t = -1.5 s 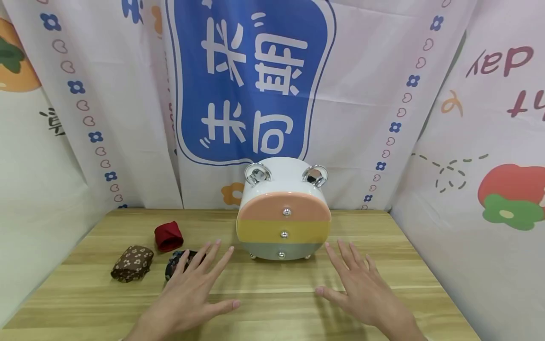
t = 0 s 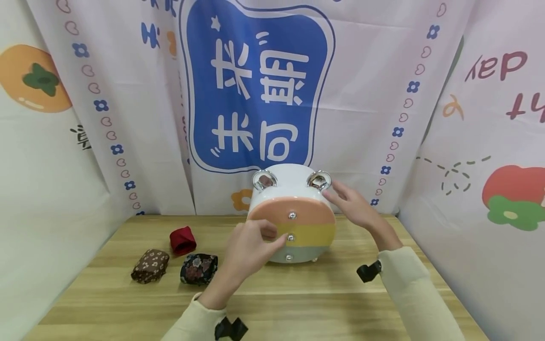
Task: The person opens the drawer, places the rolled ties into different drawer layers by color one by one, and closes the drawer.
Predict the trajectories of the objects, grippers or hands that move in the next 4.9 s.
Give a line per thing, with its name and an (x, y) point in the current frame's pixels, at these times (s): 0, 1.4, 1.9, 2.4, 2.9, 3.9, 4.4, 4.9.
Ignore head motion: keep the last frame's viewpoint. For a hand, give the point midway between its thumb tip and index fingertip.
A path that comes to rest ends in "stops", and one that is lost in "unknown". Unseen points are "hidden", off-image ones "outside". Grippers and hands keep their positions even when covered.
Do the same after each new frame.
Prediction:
peach drawer with silver knob: (292, 212) (292, 212) (293, 212) (291, 216) (293, 220) (294, 228) stops
left hand: (276, 235) (287, 224) (285, 226) (285, 229) (286, 235) (288, 247) (289, 251) (288, 254)
right hand: (318, 183) (303, 188) stops

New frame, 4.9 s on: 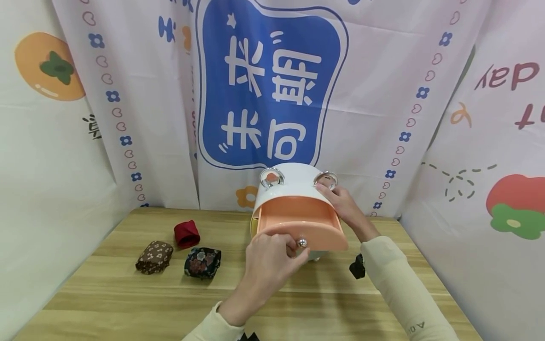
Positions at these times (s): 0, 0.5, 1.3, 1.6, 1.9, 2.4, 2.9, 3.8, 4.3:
rolled red tie: (187, 234) (187, 234) (187, 234) (187, 234) (191, 231) (191, 231) (190, 231) (194, 218) (199, 211)
left hand: (295, 252) (268, 266) (187, 239) (182, 228) (182, 229) (175, 237) (176, 235) (180, 224) (185, 216)

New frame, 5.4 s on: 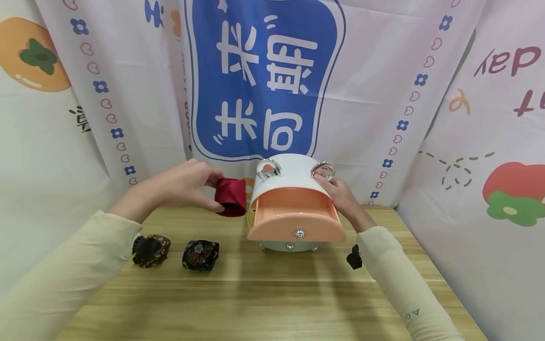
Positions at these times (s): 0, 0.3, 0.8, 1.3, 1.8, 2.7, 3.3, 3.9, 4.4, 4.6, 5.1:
rolled red tie: (231, 197) (247, 194) (268, 196) (277, 199) (285, 202) (295, 206) stops
left hand: (218, 201) (234, 197) (256, 198) (265, 204) (272, 209) (281, 214) (261, 196) (273, 232) (292, 250) (293, 248) (292, 246)

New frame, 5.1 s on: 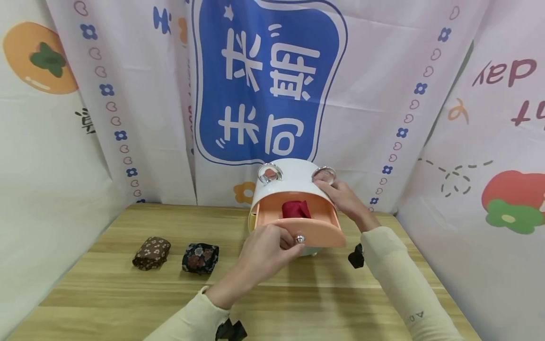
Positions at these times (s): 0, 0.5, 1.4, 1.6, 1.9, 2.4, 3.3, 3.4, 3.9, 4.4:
peach drawer with silver knob: (298, 226) (298, 224) (297, 214) (296, 211) stops
left hand: (293, 249) (294, 244) (292, 230) (291, 227) (290, 222) (289, 220) (283, 243) stops

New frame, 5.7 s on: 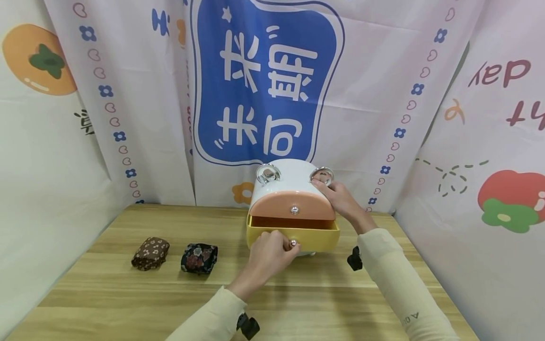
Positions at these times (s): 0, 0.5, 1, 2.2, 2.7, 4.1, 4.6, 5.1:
yellow drawer with silver knob: (294, 237) (294, 241) (295, 245) (296, 252) stops
left hand: (283, 252) (285, 260) (286, 267) (289, 282) (259, 282) (143, 248) (146, 260) (147, 259)

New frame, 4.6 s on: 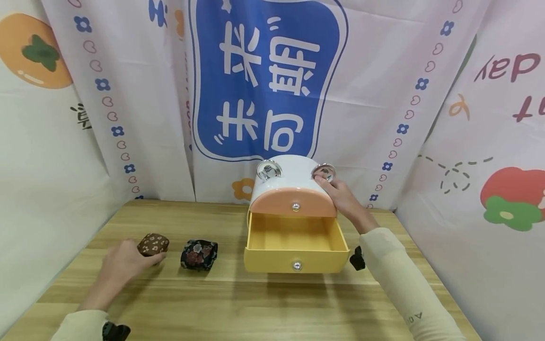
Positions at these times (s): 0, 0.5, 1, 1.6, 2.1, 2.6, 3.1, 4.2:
rolled brown floral tie: (153, 245) (154, 245) (153, 245) (148, 241) (152, 234) (161, 225) (183, 221) (244, 212)
left hand: (145, 256) (146, 256) (145, 254) (140, 248) (143, 240) (154, 233) (177, 226) (237, 216)

